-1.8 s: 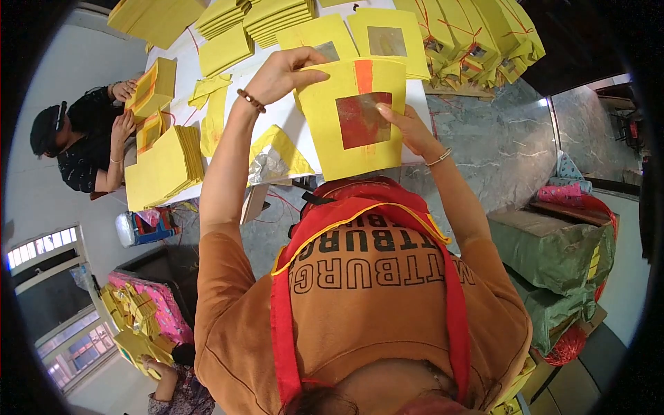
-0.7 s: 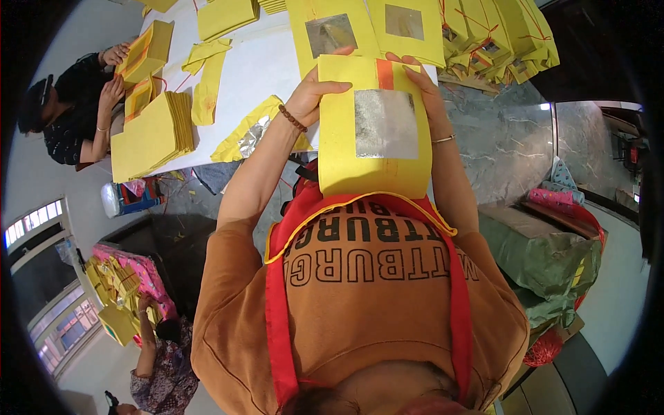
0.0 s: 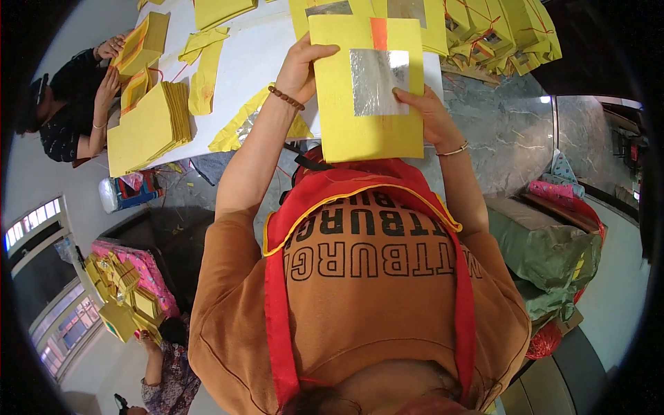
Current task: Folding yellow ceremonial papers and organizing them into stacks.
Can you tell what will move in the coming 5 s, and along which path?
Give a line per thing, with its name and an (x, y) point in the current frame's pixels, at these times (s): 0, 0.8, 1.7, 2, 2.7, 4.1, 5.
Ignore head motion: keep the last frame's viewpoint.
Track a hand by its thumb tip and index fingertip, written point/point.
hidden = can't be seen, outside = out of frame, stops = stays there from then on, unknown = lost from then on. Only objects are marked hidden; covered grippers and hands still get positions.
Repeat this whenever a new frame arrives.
bunch of yellow papers with silver foil square: (369, 88) (395, 95) (391, 118) (388, 116) (389, 93) (383, 98) (381, 94)
left hand: (336, 50)/(341, 28) (369, 92)/(372, 90) (352, 128)/(371, 119) (350, 126)/(365, 115) (360, 108)/(353, 98) (354, 100)/(343, 108) (404, 120)/(402, 90)
right hand: (398, 91)/(388, 82) (422, 103)/(414, 95) (415, 123)/(408, 117) (424, 133)/(419, 119) (414, 118)/(416, 114) (414, 102)/(412, 106) (408, 100)/(416, 103)

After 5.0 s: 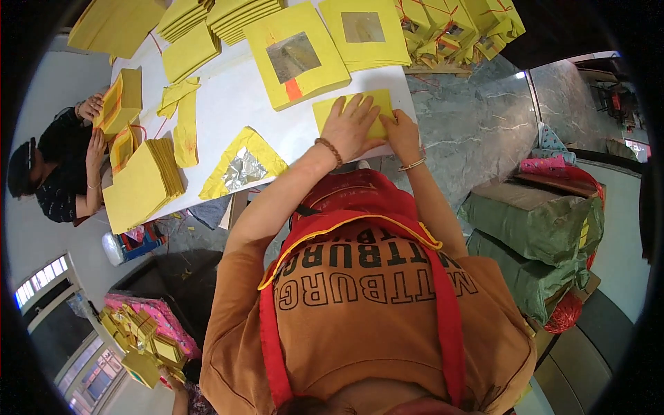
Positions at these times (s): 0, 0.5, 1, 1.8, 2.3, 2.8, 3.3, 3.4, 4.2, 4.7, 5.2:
bunch of yellow papers with silver foil square: (354, 116) (357, 113) (357, 115) (359, 117) (352, 119) (354, 116) (355, 120) (355, 120) (355, 121) (365, 138) (265, 109)
left hand: (380, 138)/(373, 110) (377, 144)/(375, 114) (354, 125)/(358, 95) (349, 147)/(338, 108) (350, 150)/(342, 107) (369, 147)/(357, 110) (363, 145)/(353, 111) (363, 145)/(353, 111) (366, 142)/(364, 118) (369, 154)/(373, 131) (261, 120)/(257, 108)
right hand: (381, 117)/(390, 117) (391, 123)/(406, 107) (363, 123)/(366, 96) (340, 137)/(347, 107) (363, 140)/(359, 107) (365, 138)/(362, 103) (372, 134)/(373, 104) (371, 136)/(373, 106) (378, 130)/(376, 105) (397, 131)/(387, 127) (319, 108)/(312, 98)

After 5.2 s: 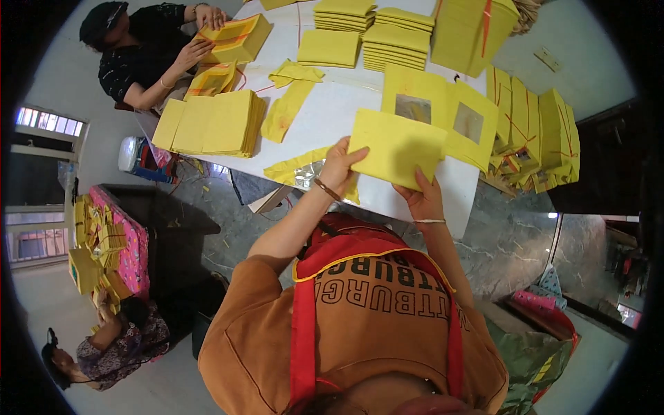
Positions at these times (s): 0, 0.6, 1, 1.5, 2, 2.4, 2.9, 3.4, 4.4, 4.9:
bunch of yellow papers with silver foil square: (396, 148) (328, 49) (333, 50) stops
crumpled torn yellow paper with foil: (296, 73) (296, 73) (296, 73) (296, 73) (296, 73) (295, 69) (286, 36) (308, 78) (303, 126) (302, 135)
left hand: (368, 149)/(366, 137) (315, 50)/(311, 46) (320, 51)/(314, 47) (321, 58)/(313, 56) (323, 58)/(309, 50) (299, 81)/(303, 70) (304, 67)/(304, 59) (308, 104)/(314, 95) (279, 138)/(276, 134) (290, 172)/(292, 164)
right hand: (417, 170)/(413, 157) (341, 130)/(343, 122) (341, 102)/(344, 96) (346, 80)/(359, 69) (327, 70)/(330, 51) (331, 73)/(335, 56) (304, 53)/(308, 54) (372, 76)/(367, 69) (377, 124)/(371, 115) (360, 104)/(358, 106)

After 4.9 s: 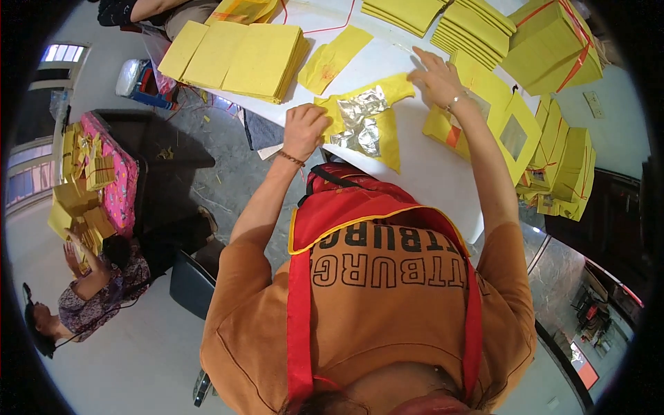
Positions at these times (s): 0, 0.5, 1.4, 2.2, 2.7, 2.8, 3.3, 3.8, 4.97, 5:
crumpled torn yellow paper with foil: (365, 102) (369, 103) (375, 102) (400, 112) (400, 112) (383, 108) (365, 91) (378, 108) (386, 101) (386, 100)
torn yellow paper strip with orange mark: (334, 59) (334, 59) (342, 51) (384, 99) (348, 135) (310, 135) (307, 142) (336, 106) (342, 93) (342, 93)
left hand: (323, 129)/(328, 121) (319, 132)/(324, 116) (341, 85)/(343, 64) (353, 110)/(359, 90) (339, 151)/(343, 140) (308, 147)/(314, 138) (305, 152)/(311, 143) (336, 110)/(339, 102) (339, 102)/(338, 90) (340, 101)/(338, 89)
right hand: (419, 80)/(415, 80) (340, 139)/(337, 113) (377, 119)/(389, 96) (424, 95)/(410, 87) (384, 113)/(376, 113) (382, 100)/(382, 85) (372, 84)/(376, 75) (382, 102)/(388, 97) (372, 97)/(368, 82) (372, 97)/(368, 82)

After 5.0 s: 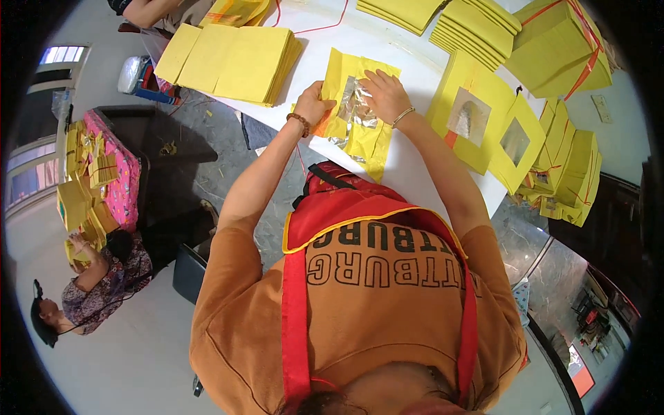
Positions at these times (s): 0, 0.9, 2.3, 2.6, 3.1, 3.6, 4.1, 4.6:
crumpled torn yellow paper with foil: (372, 107) (373, 110) (374, 93) (368, 91) (368, 96) (369, 96) (369, 96) (370, 89)
left hand: (334, 102)/(333, 88) (335, 102)/(331, 78) (364, 144)/(362, 114) (332, 116)/(337, 99) (335, 127)/(347, 113) (350, 161)/(355, 135) (350, 174)/(362, 146) (349, 173)/(361, 146)
right hand: (367, 98)/(363, 81) (368, 95)/(355, 79) (354, 103)/(344, 81) (354, 107)/(343, 81) (354, 115)/(341, 85) unknown

